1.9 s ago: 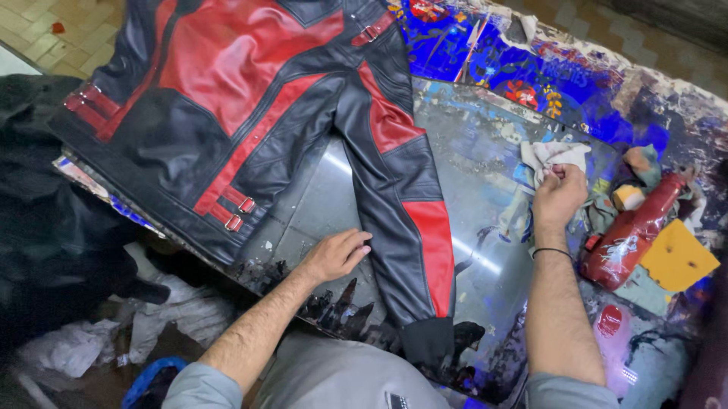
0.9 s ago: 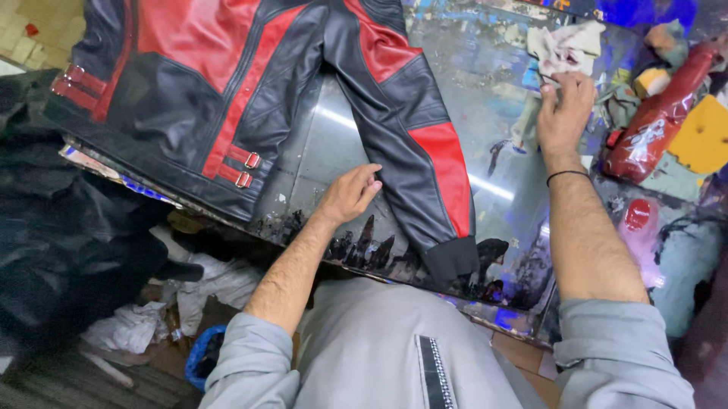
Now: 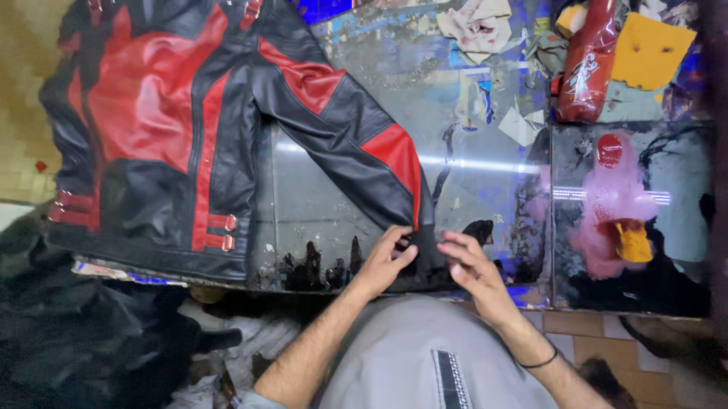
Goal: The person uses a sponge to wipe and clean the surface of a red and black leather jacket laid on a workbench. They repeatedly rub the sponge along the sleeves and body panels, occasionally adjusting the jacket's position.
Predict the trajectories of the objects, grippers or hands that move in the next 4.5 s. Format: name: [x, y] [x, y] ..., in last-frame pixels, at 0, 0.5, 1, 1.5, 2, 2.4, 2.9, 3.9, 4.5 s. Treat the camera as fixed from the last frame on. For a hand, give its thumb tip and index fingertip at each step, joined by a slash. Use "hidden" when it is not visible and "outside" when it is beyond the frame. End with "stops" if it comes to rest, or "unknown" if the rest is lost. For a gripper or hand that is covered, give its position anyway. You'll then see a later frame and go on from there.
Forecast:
red and black leather jacket: [207, 125] [202, 121] [209, 120] [206, 119] [203, 122] [209, 125] [216, 127] [218, 143] [209, 144]
left hand: [415, 246]/[414, 230] [378, 254]/[395, 232] [379, 275]/[398, 238] [356, 253]/[384, 240] [375, 272]/[400, 243] [400, 266]/[405, 237] [390, 257]/[382, 255] [385, 238]/[377, 216] [405, 251]/[412, 234]
right hand: [450, 269]/[438, 252] [410, 274]/[423, 223] [407, 285]/[417, 228] [395, 294]/[398, 240] [402, 280]/[415, 226] [405, 273]/[416, 233] [426, 246]/[439, 228] [418, 245]/[446, 206] [439, 226]/[447, 218]

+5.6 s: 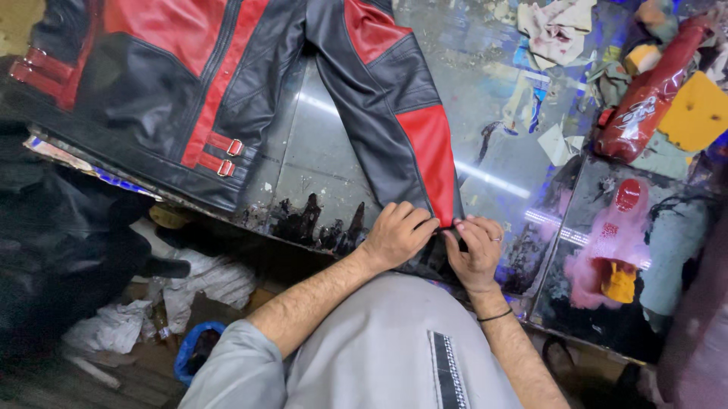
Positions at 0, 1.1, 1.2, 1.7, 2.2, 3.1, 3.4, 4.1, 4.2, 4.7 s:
red and black leather jacket: [222, 48] [234, 26] [237, 26] [243, 19] [254, 37] [241, 36] [223, 23] [234, 12] [249, 10] [262, 16]
yellow sponge stained with red dye: [618, 281] [593, 279] [596, 281] [594, 301] [487, 283] [492, 220] [471, 219] [466, 238] [463, 235] [453, 240]
left hand: [433, 235]/[438, 220] [410, 243]/[417, 232] [412, 247]/[420, 233] [418, 252]/[423, 239] [424, 263]/[423, 244] [403, 207]/[409, 207] [396, 208]/[396, 209] [385, 207]/[389, 186] [393, 207]/[398, 181] [415, 237]/[418, 193]
right hand: [447, 229]/[460, 226] [577, 277]/[618, 278] [586, 279]/[620, 276] [588, 302]/[608, 300] [508, 292]/[502, 273] [504, 231]/[501, 203] [486, 234]/[482, 201] [483, 253]/[473, 220] [479, 249]/[470, 218] [447, 254]/[466, 234]

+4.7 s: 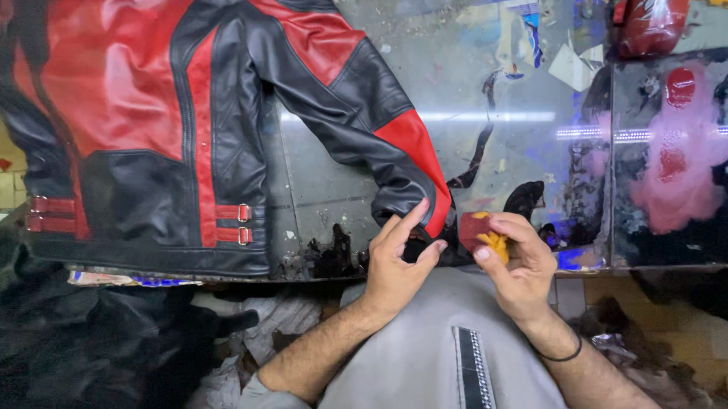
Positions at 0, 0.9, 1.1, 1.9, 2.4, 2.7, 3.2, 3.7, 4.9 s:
red and black leather jacket: [199, 102] [193, 113] [191, 121] [194, 156] [193, 167] [196, 169] [197, 170] [195, 171] [212, 139]
yellow sponge stained with red dye: [481, 235] [476, 226] [486, 230] [472, 241] [469, 243] [469, 242] [469, 242] [466, 243] [503, 223]
left hand: [440, 246]/[425, 200] [445, 253]/[427, 202] [444, 253]/[426, 203] [424, 256]/[437, 204] [425, 256]/[437, 203] [428, 255]/[440, 202] [429, 254]/[440, 203] [428, 251]/[439, 202] [474, 212]/[479, 174]
right hand: [481, 250]/[494, 223] [470, 229]/[481, 217] [487, 241]/[505, 207] [465, 235]/[470, 228] [463, 237]/[468, 233] [462, 235]/[467, 231] [461, 236]/[468, 233] [461, 239]/[468, 233] [509, 232]/[507, 213]

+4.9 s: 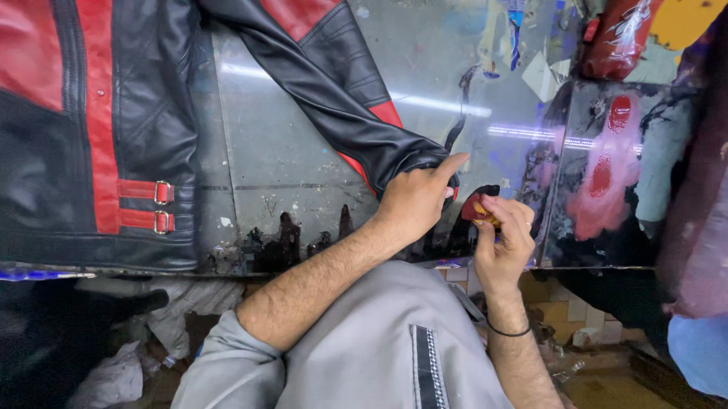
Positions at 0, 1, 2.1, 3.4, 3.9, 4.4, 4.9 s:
red and black leather jacket: [114, 68] [116, 87] [112, 91] [117, 92] [106, 79] [93, 25] [137, 27]
yellow sponge stained with red dye: [479, 209] [465, 194] [464, 194] [462, 194] [470, 193] [492, 217] [495, 205]
left hand: [449, 195]/[461, 156] [444, 191]/[461, 142] [444, 190]/[460, 138] [442, 191]/[457, 140] [439, 190]/[452, 140] [404, 204]/[402, 170] [422, 217]/[405, 176]
right hand: [482, 218]/[487, 200] [477, 200]/[463, 190] [472, 200]/[460, 191] [472, 200]/[458, 191] [478, 197]/[472, 187] [497, 223]/[502, 203] [504, 213]/[504, 191]

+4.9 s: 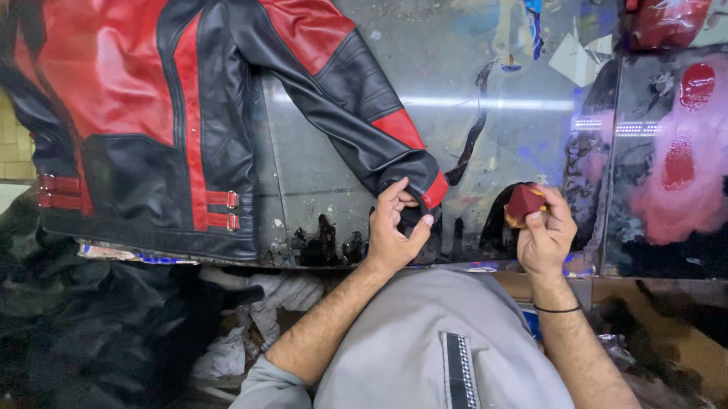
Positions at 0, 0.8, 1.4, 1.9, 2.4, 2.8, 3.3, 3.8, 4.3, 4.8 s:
red and black leather jacket: [184, 89] [174, 80] [179, 72] [176, 77] [175, 77] [175, 81] [182, 79] [187, 83] [185, 83] [180, 82]
yellow sponge stained with red dye: [524, 204] [513, 206] stops
left hand: [430, 217]/[406, 177] [425, 211]/[405, 180] [424, 221]/[406, 181] [429, 209]/[412, 177] [424, 209]/[413, 177] [408, 216]/[390, 188] [417, 224]/[397, 201] [431, 221]/[404, 192] [413, 247]/[408, 225] [386, 237]/[394, 214]
right hand: [534, 213]/[538, 189] [521, 214]/[523, 189] stops

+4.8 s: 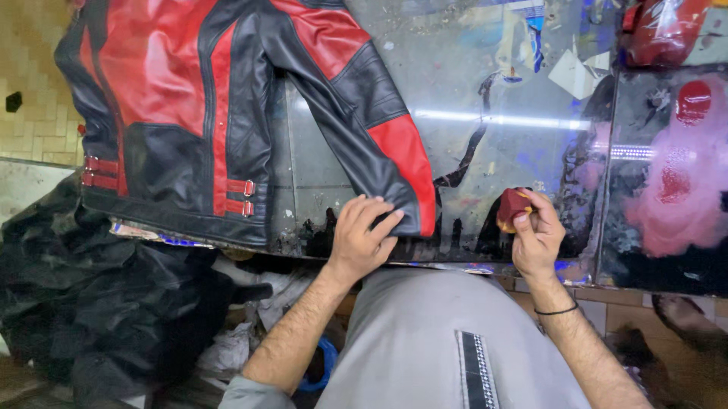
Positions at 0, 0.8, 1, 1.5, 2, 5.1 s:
red and black leather jacket: [222, 89] [205, 94] [197, 95] [184, 90] [142, 105] [147, 59]
yellow sponge stained with red dye: [514, 210] [520, 208] [506, 218] [453, 244] [440, 252] hidden
left hand: [392, 236]/[399, 212] [368, 171]/[347, 181] [366, 162]/[352, 173] [334, 177]/[312, 155] [275, 101]/[249, 55] outside
right hand: [521, 215]/[524, 193] [536, 210]/[530, 191] [525, 214]/[503, 203] [471, 244]/[452, 226] [459, 260]/[452, 240] [343, 219]/[355, 186]

